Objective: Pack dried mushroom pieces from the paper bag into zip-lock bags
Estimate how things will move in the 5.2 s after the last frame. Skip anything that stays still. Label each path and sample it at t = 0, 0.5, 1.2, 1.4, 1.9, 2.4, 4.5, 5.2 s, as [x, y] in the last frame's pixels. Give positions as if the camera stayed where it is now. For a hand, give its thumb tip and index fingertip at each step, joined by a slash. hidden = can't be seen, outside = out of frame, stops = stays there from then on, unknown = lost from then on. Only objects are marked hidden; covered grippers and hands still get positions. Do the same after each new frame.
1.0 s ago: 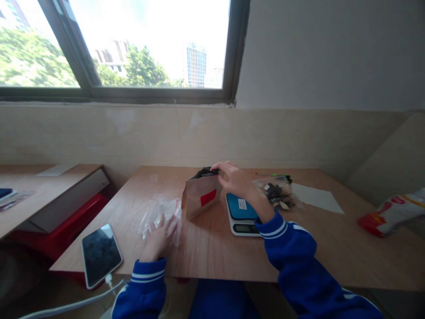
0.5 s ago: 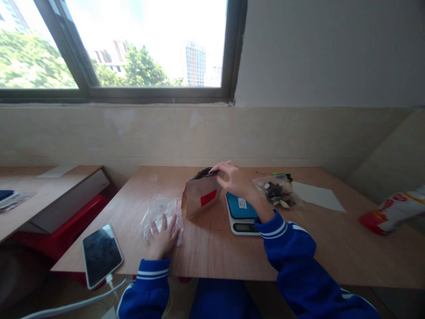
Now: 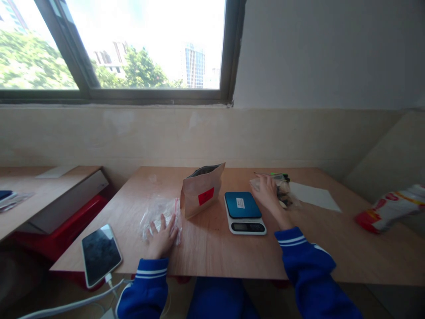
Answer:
clear zip-lock bag of dried mushroom pieces: [274, 190] [270, 192] [242, 241] [242, 248] [221, 240] [223, 240] [224, 235] [215, 230]
left hand: [175, 228]/[174, 217] [162, 215]/[166, 212] [227, 236]/[228, 230] [230, 243]/[228, 243] [225, 234]/[221, 241] [226, 236]/[220, 247] [213, 235]/[215, 228] [200, 227]/[209, 220]
right hand: [252, 185]/[254, 176] [271, 187]/[270, 185] [252, 212]/[244, 214] [245, 217]/[240, 218] [227, 239]/[224, 235] [223, 250]/[223, 248] [227, 231]/[232, 220] [221, 216]/[223, 215]

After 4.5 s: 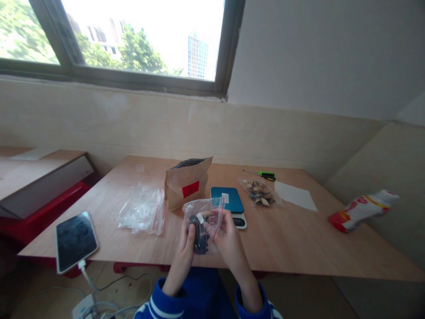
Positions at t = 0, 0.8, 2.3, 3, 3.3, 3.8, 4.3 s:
clear zip-lock bag of dried mushroom pieces: [202, 227] [194, 221] [182, 216] [178, 218] [177, 217] [176, 217] [180, 218]
long dark dried mushroom slice: hidden hidden hidden [197, 208] [202, 159] [198, 167] hidden
left hand: [192, 226]/[196, 220] [180, 218]/[191, 212] unknown
right hand: [206, 223]/[212, 212] [200, 208]/[203, 207] [198, 204]/[195, 206] [201, 202]/[194, 201] [208, 157]/[203, 153] [203, 165]/[197, 156] [202, 189]/[196, 191]

